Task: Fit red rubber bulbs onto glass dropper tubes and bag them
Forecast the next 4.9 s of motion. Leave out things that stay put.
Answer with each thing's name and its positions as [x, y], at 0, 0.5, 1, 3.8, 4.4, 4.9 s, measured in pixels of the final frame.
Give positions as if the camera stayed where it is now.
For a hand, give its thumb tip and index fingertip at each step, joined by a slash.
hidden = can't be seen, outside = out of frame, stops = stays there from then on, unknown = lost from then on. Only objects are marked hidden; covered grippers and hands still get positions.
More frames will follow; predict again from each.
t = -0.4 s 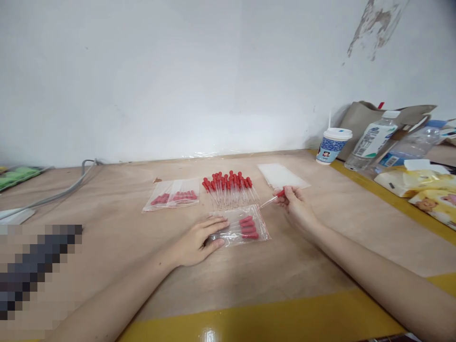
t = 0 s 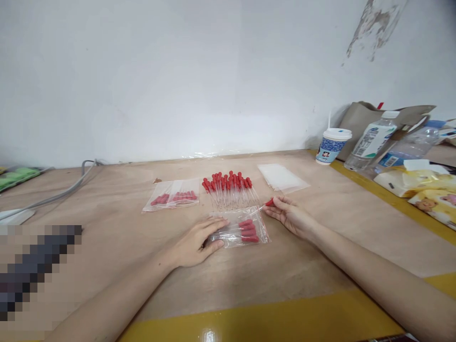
clear zip bag of red droppers: [238, 228] [239, 229] [239, 229] [166, 196] stops
glass dropper with red bulb: [261, 207] [246, 218] [241, 220] hidden hidden hidden
empty clear zip bag: hidden hidden hidden hidden [216, 251] [226, 238]
right hand: [271, 198]/[274, 202] [258, 216]/[255, 213] [254, 215]/[254, 215] [243, 206]/[244, 213] [249, 196]/[249, 200] [237, 174]/[240, 175]

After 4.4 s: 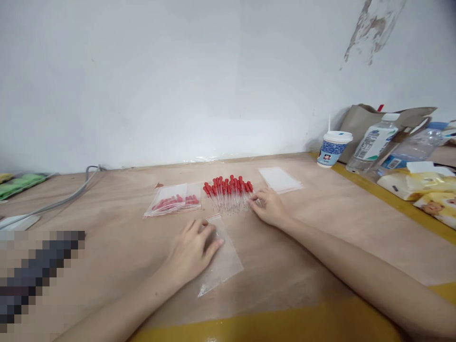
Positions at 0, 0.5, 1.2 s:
empty clear zip bag: [217, 256] [227, 243] [231, 241]
glass dropper with red bulb: hidden [244, 189] [268, 211]
left hand: [219, 239]/[216, 231] [226, 259]/[240, 247] [226, 256]/[238, 240]
right hand: [250, 200]/[250, 204] [238, 177]/[241, 179] [277, 192]/[279, 194]

